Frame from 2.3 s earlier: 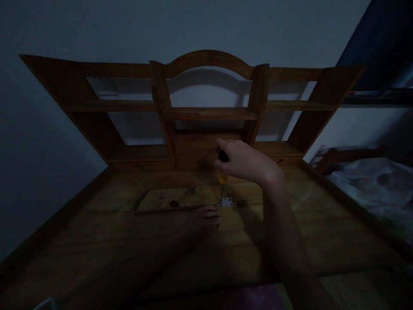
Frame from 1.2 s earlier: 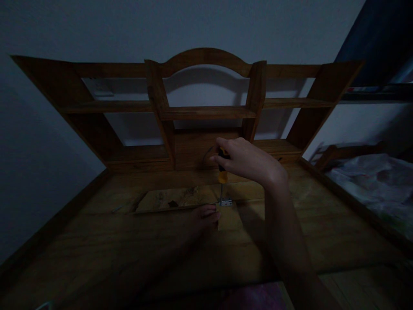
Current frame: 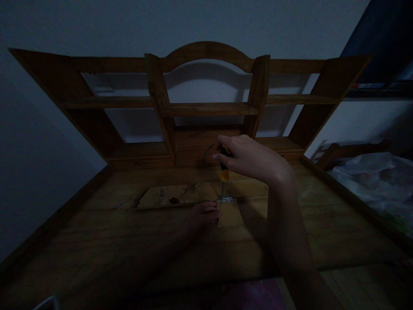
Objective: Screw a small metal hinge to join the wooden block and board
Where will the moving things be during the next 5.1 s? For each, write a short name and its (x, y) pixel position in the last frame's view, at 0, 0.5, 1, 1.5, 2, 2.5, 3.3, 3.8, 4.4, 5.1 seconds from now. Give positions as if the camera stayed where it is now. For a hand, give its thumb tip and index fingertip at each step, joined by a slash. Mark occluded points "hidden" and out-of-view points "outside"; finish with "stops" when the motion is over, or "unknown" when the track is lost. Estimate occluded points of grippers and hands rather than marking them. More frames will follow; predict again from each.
yellow and black screwdriver: (225, 171) (228, 167) (231, 164) (232, 164) (233, 164) stops
left hand: (223, 212)/(222, 208) (222, 212)/(219, 206) (223, 215)/(216, 208) (224, 216)/(223, 202) (225, 216)/(226, 201) (223, 214)/(227, 200) (220, 211)/(225, 201) (221, 211)/(226, 200) (220, 209)/(226, 200) (219, 208)/(222, 194)
right hand: (217, 156)/(219, 155) (221, 149)/(225, 149) (227, 146)/(228, 145) (228, 145)/(229, 145) (228, 145)/(229, 145) (230, 145)/(230, 145) (231, 150)/(231, 150) (231, 150)/(233, 151) (231, 150)/(236, 153) (232, 151)/(230, 148)

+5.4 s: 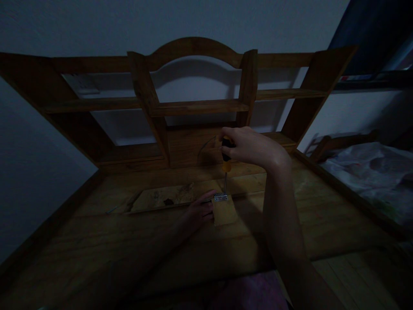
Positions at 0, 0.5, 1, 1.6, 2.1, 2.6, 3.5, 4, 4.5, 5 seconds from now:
yellow and black screwdriver: (226, 164) (227, 164) (226, 164) (225, 165) (226, 165) (234, 146) (292, 111) (346, 106) (319, 109) (272, 143)
left hand: (214, 207)/(217, 192) (214, 206)/(217, 193) (214, 206)/(217, 192) (213, 206)/(217, 194) (214, 206)/(218, 194) (214, 204)/(219, 194) (201, 207)/(205, 192) unknown
right hand: (223, 147)/(222, 146) (216, 147)/(224, 146) (216, 151)/(222, 146) (218, 155)/(221, 148) (219, 149)/(219, 146) (232, 129)/(230, 123) (317, 60)/(317, 33) unknown

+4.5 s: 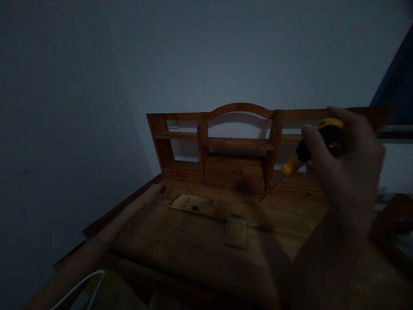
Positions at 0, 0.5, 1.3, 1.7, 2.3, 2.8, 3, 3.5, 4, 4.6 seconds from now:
yellow and black screwdriver: (298, 158) (273, 175) (268, 172) (266, 174) (252, 186) (248, 189) (247, 189) (246, 189) (247, 189) (243, 189)
right hand: (301, 133)/(325, 109) (267, 161)/(274, 150) (262, 162)/(268, 148) (262, 165)/(266, 152) (252, 180)/(251, 174) (246, 182)/(245, 177) (245, 183)/(244, 177) (243, 183)/(244, 178) (245, 179)/(241, 173) (239, 180)/(237, 176)

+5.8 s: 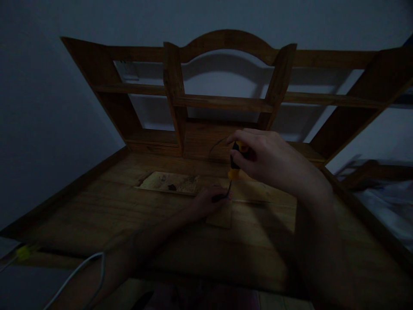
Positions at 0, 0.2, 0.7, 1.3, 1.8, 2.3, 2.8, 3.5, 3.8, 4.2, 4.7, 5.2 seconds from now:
small wooden block: (219, 215) (219, 215) (220, 207) (220, 209) (222, 207) stops
left hand: (228, 200)/(232, 198) (230, 208)/(232, 190) (231, 240)/(237, 231) (225, 234)/(232, 233) (227, 232)/(231, 229) (227, 231)/(234, 227) (228, 232)/(238, 225) (228, 232)/(238, 225) (229, 232)/(237, 227) stops
right hand: (235, 153)/(228, 149) (235, 151)/(229, 148) (236, 151)/(233, 150) (233, 152)/(232, 148) (230, 155)/(228, 150) (230, 150)/(229, 153) (229, 152)/(227, 152) (231, 162)/(221, 147) (227, 154)/(233, 151) (232, 149)/(231, 154) (230, 151)/(227, 154) (232, 156)/(228, 154)

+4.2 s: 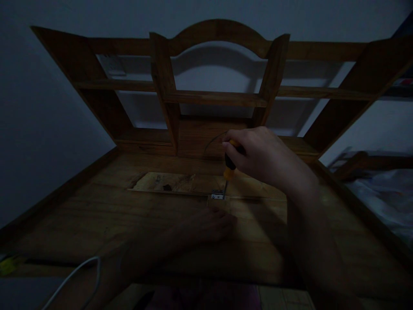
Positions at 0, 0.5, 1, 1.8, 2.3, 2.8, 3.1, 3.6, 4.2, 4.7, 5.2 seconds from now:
left hand: (226, 229)/(232, 225) (226, 228)/(233, 224) (225, 229)/(232, 225) (227, 225)/(236, 220) (223, 222)/(234, 212) unknown
right hand: (227, 145)/(226, 151) (225, 148)/(222, 151) (226, 153)/(223, 151) (220, 150)/(219, 148) (224, 155)/(217, 141) (225, 154)/(221, 140) (220, 157)/(216, 139) (228, 156)/(219, 140) (225, 154)/(225, 147) (225, 151)/(229, 145) (222, 149)/(228, 145)

